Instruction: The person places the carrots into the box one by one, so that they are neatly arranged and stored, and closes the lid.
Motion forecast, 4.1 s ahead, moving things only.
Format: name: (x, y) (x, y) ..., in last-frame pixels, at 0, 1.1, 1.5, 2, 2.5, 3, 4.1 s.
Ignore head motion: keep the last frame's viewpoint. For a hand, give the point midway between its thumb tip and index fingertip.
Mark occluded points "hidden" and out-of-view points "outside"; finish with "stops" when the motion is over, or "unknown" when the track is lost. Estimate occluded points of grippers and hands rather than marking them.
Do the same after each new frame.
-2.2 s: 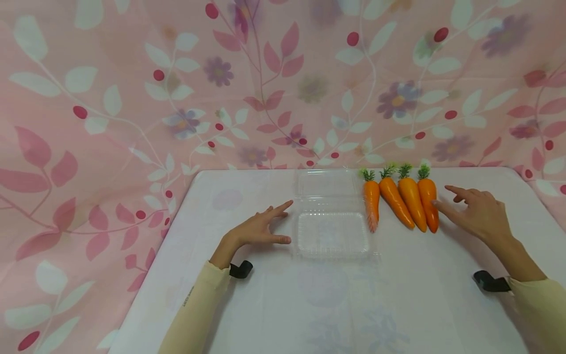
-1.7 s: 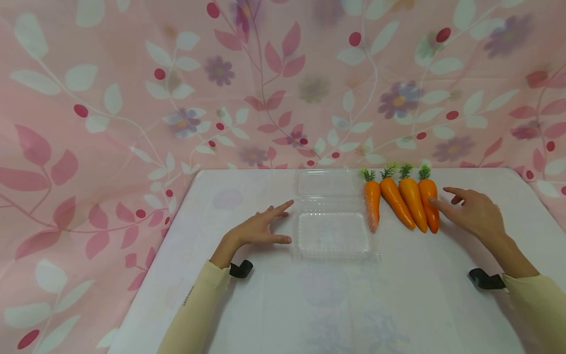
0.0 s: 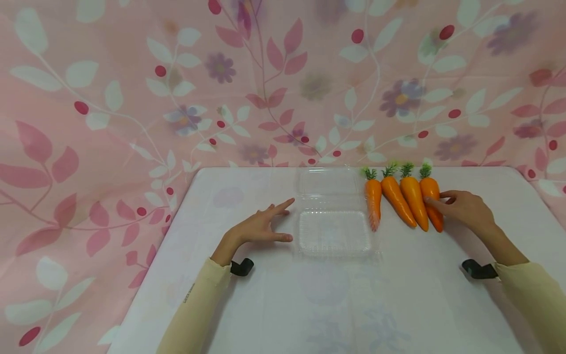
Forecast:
orange toy carrot: (432, 201) (439, 200) (444, 200) (441, 197) (435, 196) (416, 198) (386, 206)
right hand: (439, 202) (445, 203) (450, 204) (445, 201) (438, 199) (420, 202) (391, 210)

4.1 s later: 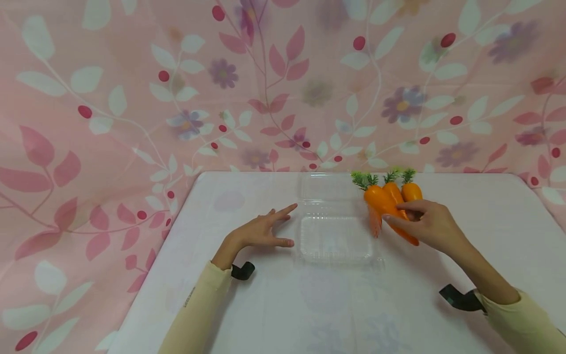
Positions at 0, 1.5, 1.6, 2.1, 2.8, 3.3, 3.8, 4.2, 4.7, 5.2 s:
orange toy carrot: (387, 211) (351, 217) (349, 219) (342, 228) (335, 239) (336, 246) stops
right hand: (392, 216) (352, 223) (349, 225) (341, 234) (336, 245) (335, 251) (336, 255) (337, 254) (340, 248) (349, 236)

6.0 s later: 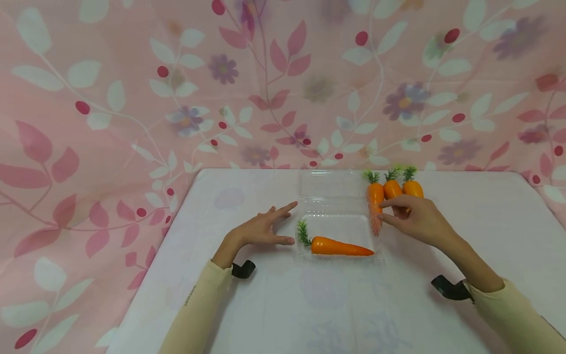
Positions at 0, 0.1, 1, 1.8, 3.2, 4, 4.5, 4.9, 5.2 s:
yellow-orange toy carrot: (415, 195) (415, 195) (415, 195) (415, 195) (420, 203) (423, 204) (431, 203) (430, 199) (428, 197)
right hand: (381, 216) (386, 214) (414, 205) (419, 201) (422, 207) (426, 207) (434, 205) (432, 200) (430, 198)

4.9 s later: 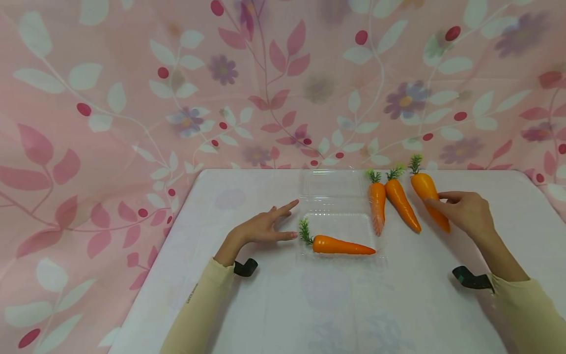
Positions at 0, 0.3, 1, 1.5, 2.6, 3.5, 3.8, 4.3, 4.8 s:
yellow-orange toy carrot: (429, 199) (426, 197) (417, 198) (409, 199) (389, 204) (376, 207) (372, 209) (364, 210) (357, 212)
right hand: (433, 200) (432, 198) (422, 199) (413, 201) (393, 207) (379, 211) (374, 213) (366, 212) (357, 216)

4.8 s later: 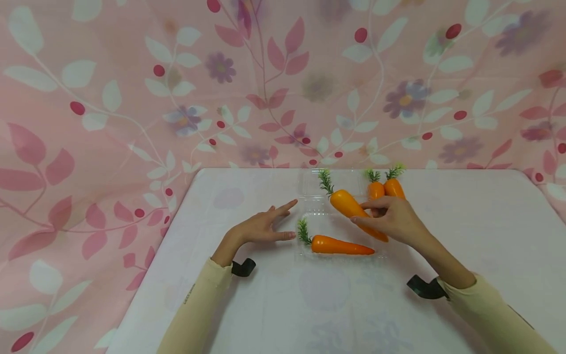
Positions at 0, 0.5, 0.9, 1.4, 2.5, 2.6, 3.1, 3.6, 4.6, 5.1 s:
yellow-orange toy carrot: (356, 212) (350, 216) (347, 219) (340, 226) (338, 232) stops
right hand: (356, 217) (350, 221) (346, 224) (340, 232) (340, 236) (340, 236) (338, 238) (338, 236) (355, 219) (367, 211)

